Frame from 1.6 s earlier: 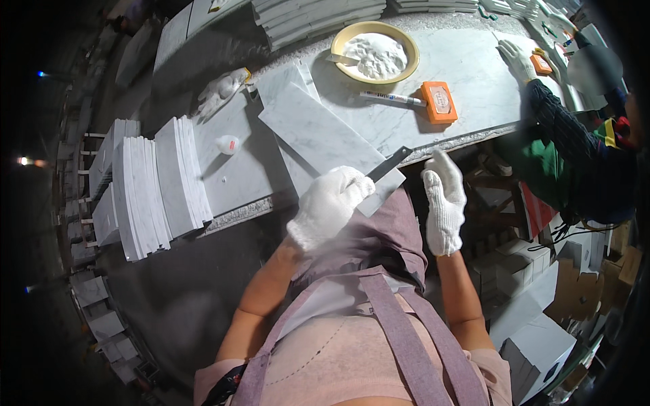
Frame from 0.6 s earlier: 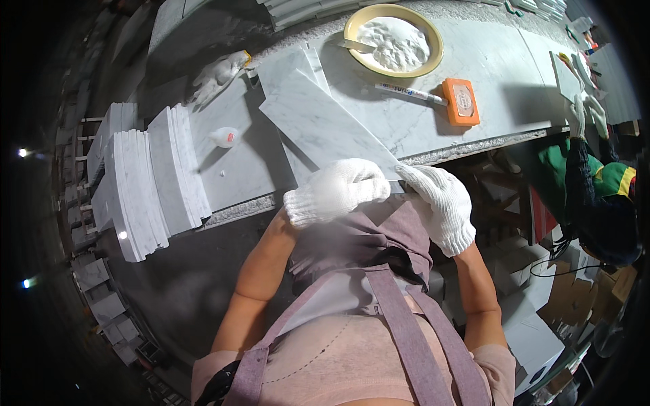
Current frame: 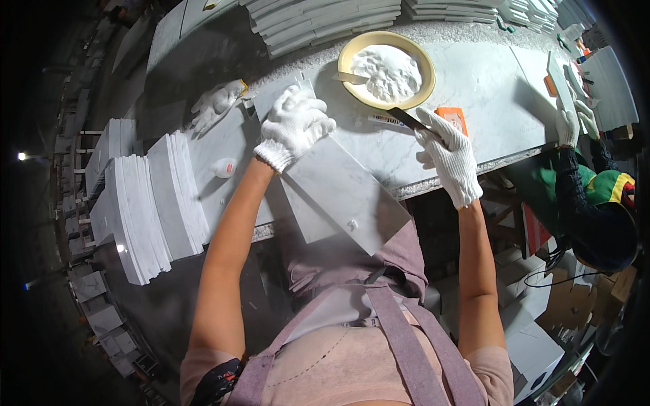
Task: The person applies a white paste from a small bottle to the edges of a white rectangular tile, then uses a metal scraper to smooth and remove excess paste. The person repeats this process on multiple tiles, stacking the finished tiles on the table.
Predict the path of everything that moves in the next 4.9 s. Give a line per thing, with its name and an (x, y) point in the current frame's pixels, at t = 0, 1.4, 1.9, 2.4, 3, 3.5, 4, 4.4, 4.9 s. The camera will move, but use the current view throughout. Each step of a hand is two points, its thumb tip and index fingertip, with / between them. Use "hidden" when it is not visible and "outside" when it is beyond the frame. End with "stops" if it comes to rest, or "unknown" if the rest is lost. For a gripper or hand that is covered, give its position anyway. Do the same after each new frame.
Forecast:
white rectangular marble tile: (338, 186) (348, 171) (351, 170) (352, 171) (351, 171) (351, 171) (352, 171) (355, 169) (366, 163)
dark metal scraper blade: (410, 121) (394, 124) (375, 137) (376, 137) (377, 132) (365, 134) (398, 132) (425, 89) (409, 99)
left hand: (329, 126)/(325, 123) (345, 101)/(325, 106) (345, 98)/(327, 103) (346, 99)/(327, 103) (346, 98)/(327, 105) (346, 99)/(328, 105) (348, 102)/(329, 108) (349, 104)/(331, 112) (352, 101)/(336, 105)
right hand: (421, 133)/(420, 113) (409, 126)/(406, 121) (386, 145)/(387, 133) (384, 150)/(385, 135) (389, 147)/(389, 133) (377, 139)/(376, 130) (413, 139)/(410, 130) (432, 95)/(431, 89) (391, 83)/(393, 52)

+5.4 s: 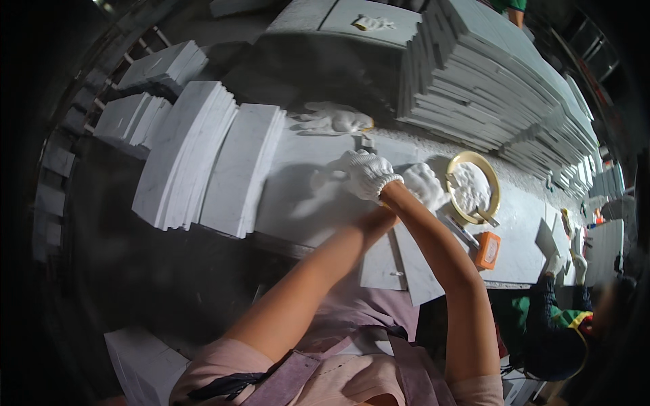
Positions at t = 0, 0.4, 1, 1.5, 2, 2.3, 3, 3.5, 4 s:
small squeeze bottle with red label: (322, 183) (319, 176) (470, 275) (452, 248) stops
right hand: (346, 188)/(333, 170) (321, 184)/(320, 174) (470, 277)/(477, 257) (456, 253)/(459, 238) (455, 249)/(454, 237) stops

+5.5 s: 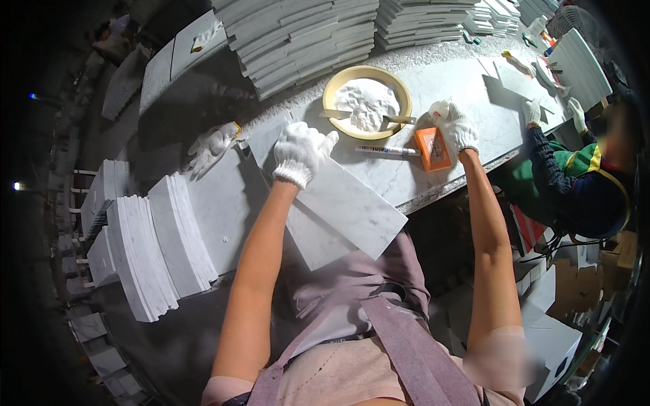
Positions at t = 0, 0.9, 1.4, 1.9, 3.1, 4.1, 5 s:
dark metal scraper blade: (399, 120) (394, 120) (379, 128) (364, 121) (355, 171) (360, 164) (350, 170)
right hand: (436, 117)/(445, 108) (400, 117)/(401, 114) (393, 131)/(393, 125) (377, 122)/(374, 119) (372, 181)/(373, 169) (380, 174)/(380, 161) (367, 170)/(365, 164)

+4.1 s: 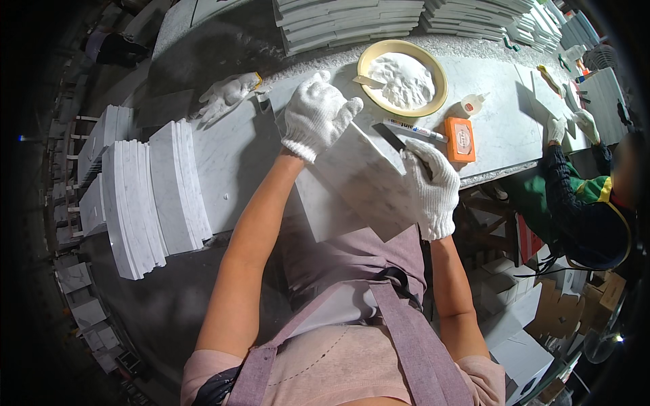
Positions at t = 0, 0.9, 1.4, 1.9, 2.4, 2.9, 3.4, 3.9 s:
dark metal scraper blade: (392, 138) (378, 142) (426, 107) stops
small squeeze bottle with red label: (471, 105) (471, 105) (471, 105) (471, 105) (471, 105) (470, 110) (496, 107) (471, 153)
right hand: (409, 153)/(411, 140) (395, 146)/(392, 140) (442, 116)/(440, 110) (427, 110)/(430, 100) (464, 120)/(479, 108) (465, 110)/(471, 104) (479, 107)/(480, 110) (454, 158)/(458, 136)

